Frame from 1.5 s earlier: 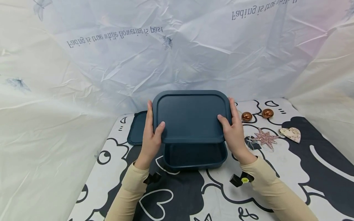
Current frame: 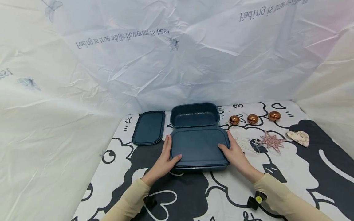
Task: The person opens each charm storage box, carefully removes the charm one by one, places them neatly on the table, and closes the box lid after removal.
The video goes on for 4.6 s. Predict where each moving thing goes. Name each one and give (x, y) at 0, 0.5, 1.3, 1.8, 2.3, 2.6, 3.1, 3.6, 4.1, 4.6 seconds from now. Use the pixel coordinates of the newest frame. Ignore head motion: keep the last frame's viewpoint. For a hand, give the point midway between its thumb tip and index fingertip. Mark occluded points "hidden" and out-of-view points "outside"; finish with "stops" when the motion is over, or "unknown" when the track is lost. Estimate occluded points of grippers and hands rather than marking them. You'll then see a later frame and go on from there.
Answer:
left hand: (176, 145) (176, 148) (187, 140) stops
right hand: (227, 136) (226, 140) (215, 136) (214, 138) (213, 139) (214, 139) (211, 137) (175, 108) (153, 108) (155, 124)

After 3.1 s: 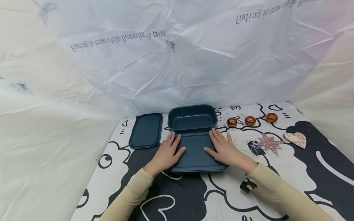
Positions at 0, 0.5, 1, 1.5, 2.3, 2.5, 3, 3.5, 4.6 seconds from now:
dark blue plastic box lid: (146, 131) (146, 131) (146, 131) (146, 131) (146, 131) (146, 130) (143, 127) (138, 117) (150, 97)
left hand: (181, 142) (139, 114) (115, 112) (124, 126) (132, 131) (132, 131) (128, 127) (120, 115) (129, 105)
right hand: (209, 140) (173, 111) (150, 110) (152, 127) (151, 133) (152, 132) (154, 129) (150, 119) (163, 103)

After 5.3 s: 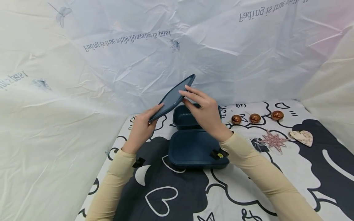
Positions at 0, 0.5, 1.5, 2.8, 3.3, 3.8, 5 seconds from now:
dark blue plastic box lid: (172, 98) (179, 97) (180, 84) (195, 104) (195, 110) (197, 113) (200, 114)
left hand: (161, 110) (162, 120) (155, 93) (173, 105) (174, 111) unknown
right hand: (183, 97) (200, 84) (215, 81) (219, 100) (219, 107) (220, 110) (223, 111)

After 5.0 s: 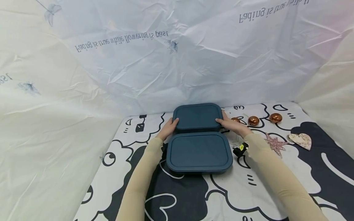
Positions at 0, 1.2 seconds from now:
right hand: (222, 113) (214, 115)

